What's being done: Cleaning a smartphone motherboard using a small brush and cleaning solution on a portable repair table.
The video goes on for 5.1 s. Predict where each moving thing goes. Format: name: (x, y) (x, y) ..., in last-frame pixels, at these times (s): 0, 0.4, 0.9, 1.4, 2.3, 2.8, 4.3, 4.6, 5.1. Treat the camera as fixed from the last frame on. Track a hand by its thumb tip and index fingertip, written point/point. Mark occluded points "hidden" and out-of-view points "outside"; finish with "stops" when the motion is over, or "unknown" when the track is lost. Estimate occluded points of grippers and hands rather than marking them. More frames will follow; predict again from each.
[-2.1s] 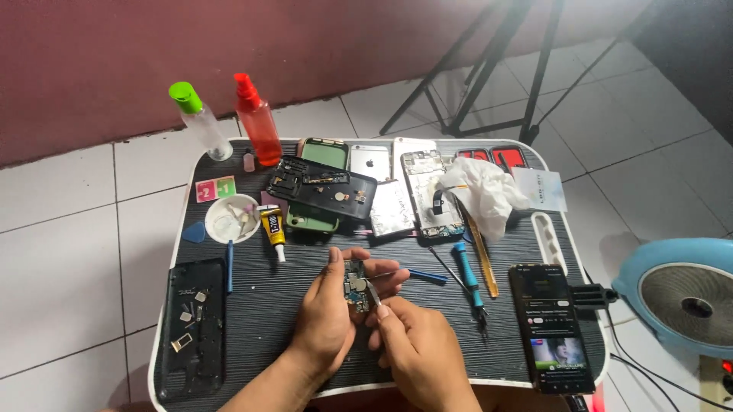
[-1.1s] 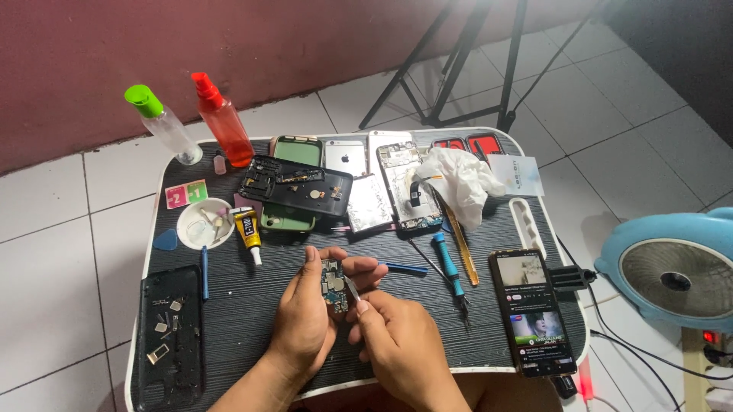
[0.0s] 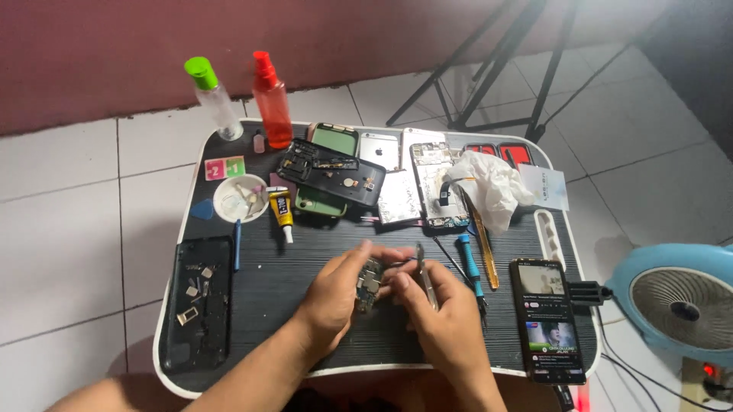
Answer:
smartphone motherboard: (368, 285) (367, 295) (356, 272) (359, 274) stops
small metal nippers: (426, 279) (416, 278) (392, 299) (373, 299) (373, 300) (372, 299) (370, 293) stops
left hand: (367, 241)/(405, 259) (371, 241)/(410, 257) (317, 228)/(372, 232) (320, 228)/(379, 236) stops
right hand: (401, 276)/(392, 282) (384, 283)/(387, 285) (395, 302)/(376, 321) (380, 315)/(374, 345) (374, 310)/(390, 346) (375, 311)/(391, 345) (373, 307)/(385, 339) stops

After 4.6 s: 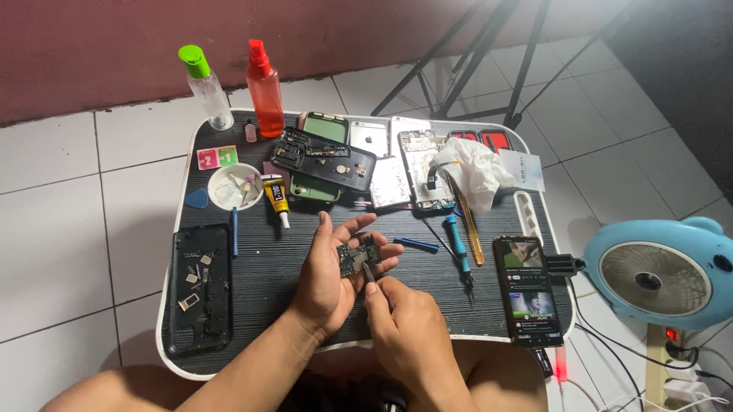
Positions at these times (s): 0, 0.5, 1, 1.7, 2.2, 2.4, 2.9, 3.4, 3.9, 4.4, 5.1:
smartphone motherboard: (359, 256) (358, 256) (363, 256) (380, 271) (369, 262) (369, 264) (370, 269) (365, 263) stops
small metal nippers: (369, 275) (367, 274) (412, 274) (426, 261) (386, 288) (387, 289) (391, 290) (413, 283) (406, 275) (403, 270) (394, 259)
left hand: (322, 212)/(374, 219) (321, 214)/(376, 219) (359, 235)/(371, 221) (378, 243)/(406, 244) (354, 227)/(396, 236) (358, 227)/(398, 237) (369, 235)/(404, 242) (361, 234)/(388, 227) (357, 235)/(388, 231) (360, 236)/(385, 233) (363, 236)/(391, 231)
right hand: (373, 288)/(381, 317) (371, 286)/(380, 317) (390, 272)/(389, 279) (409, 257)/(398, 266) (394, 275)/(373, 304) (392, 277)/(372, 306) (398, 278)/(378, 309) (411, 302)/(413, 273) (396, 272)/(411, 263) (397, 272)/(411, 262) (399, 269)/(401, 252)

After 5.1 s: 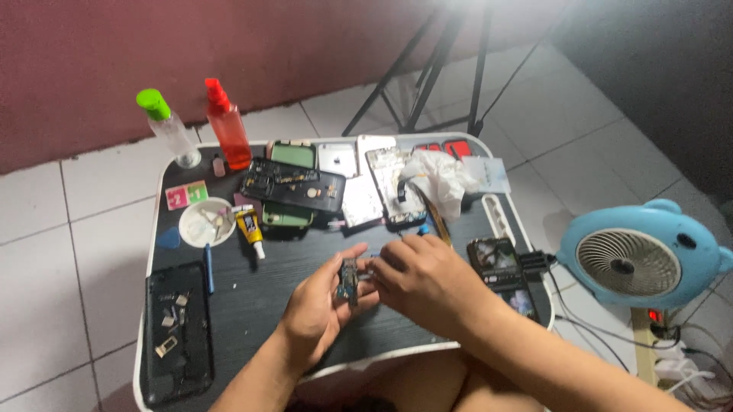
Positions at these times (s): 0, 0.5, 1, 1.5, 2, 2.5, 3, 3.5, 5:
right hand: (375, 284)/(375, 267) (378, 278)/(376, 267) (370, 282)/(383, 276) (370, 279)/(377, 267) (383, 280)/(395, 275) (369, 280)/(371, 267) (362, 283)/(377, 275) stops

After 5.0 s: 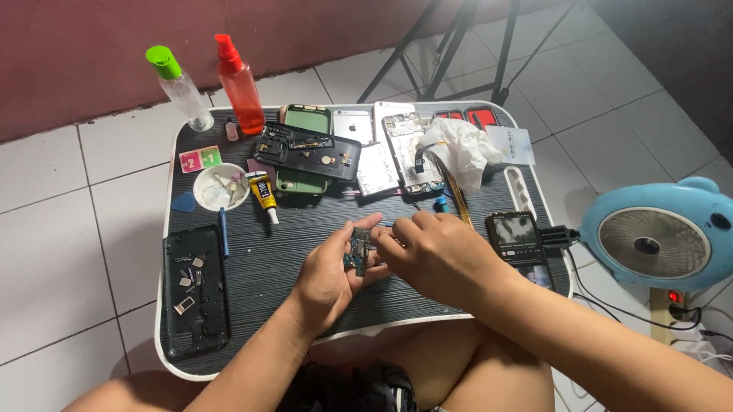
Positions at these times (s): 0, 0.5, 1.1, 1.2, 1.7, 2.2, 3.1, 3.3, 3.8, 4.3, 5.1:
smartphone motherboard: (359, 251) (355, 250) (347, 231) (347, 229) (349, 230) (354, 232) stops
small metal nippers: (376, 246) (391, 242) (377, 249) (377, 249) (372, 247) stops
left hand: (345, 224)/(375, 219) (341, 224)/(367, 220) (357, 233)/(360, 221) (352, 227)/(358, 215) (361, 234)/(358, 211) (364, 238)/(365, 211) stops
right hand: (390, 253)/(393, 242) (386, 255)/(391, 240) (387, 253)/(373, 264) (385, 252)/(371, 261) (377, 252)/(365, 268) (380, 252)/(368, 277) (376, 253)/(377, 288) (376, 252)/(376, 288) (376, 252)/(376, 286) stops

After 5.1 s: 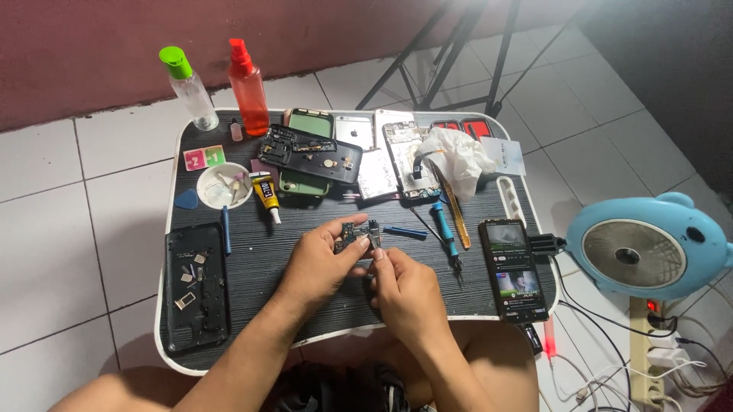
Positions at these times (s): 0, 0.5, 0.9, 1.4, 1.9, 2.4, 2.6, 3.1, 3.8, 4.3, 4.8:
small metal nippers: (374, 244) (374, 244) (393, 244) (383, 247) (382, 250) (381, 254) (381, 255) (381, 254) (380, 252) stops
right hand: (380, 252)/(373, 282) (379, 253)/(373, 283) (397, 257)/(399, 255) (391, 255)/(391, 265) (386, 256)/(386, 255) (388, 259)/(388, 262) (386, 259)/(386, 262) (385, 259)/(402, 274) (383, 256)/(401, 277) (383, 257)/(400, 275) (389, 254)/(399, 277)

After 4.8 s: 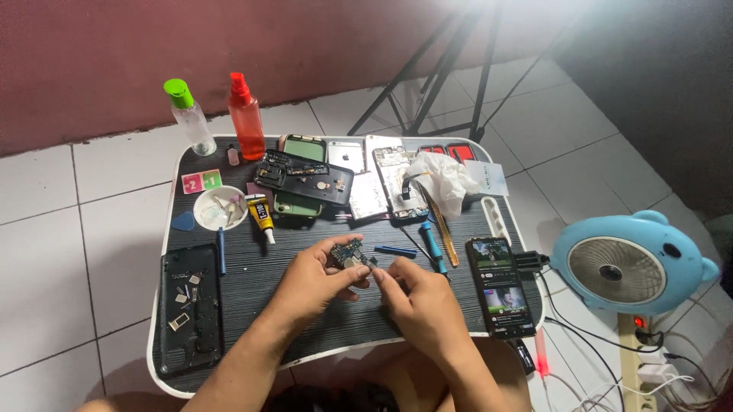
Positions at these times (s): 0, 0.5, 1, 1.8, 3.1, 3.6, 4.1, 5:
smartphone motherboard: (350, 254) (338, 264) (326, 266) (325, 276) stops
small metal nippers: (371, 267) (477, 251) (490, 216) (371, 323) (361, 289) (359, 292) (365, 301) (308, 310)
orange toothbrush: (444, 231) (444, 231) (444, 231) (438, 209) (420, 278) (421, 262) (408, 265) (383, 269)
left hand: (366, 271)/(362, 236) (341, 275)/(333, 244) (334, 276)/(329, 249) (382, 324)/(364, 356) (373, 290)/(366, 285) (367, 288)/(374, 308) (369, 290)/(373, 322) (318, 273)/(321, 334)
right hand: (378, 274)/(388, 296) (481, 257)/(466, 261) (489, 231)/(492, 214) (454, 236)/(441, 224) (467, 297)/(467, 319) (458, 292)/(459, 313) (447, 284)/(449, 310) (412, 284)/(411, 302)

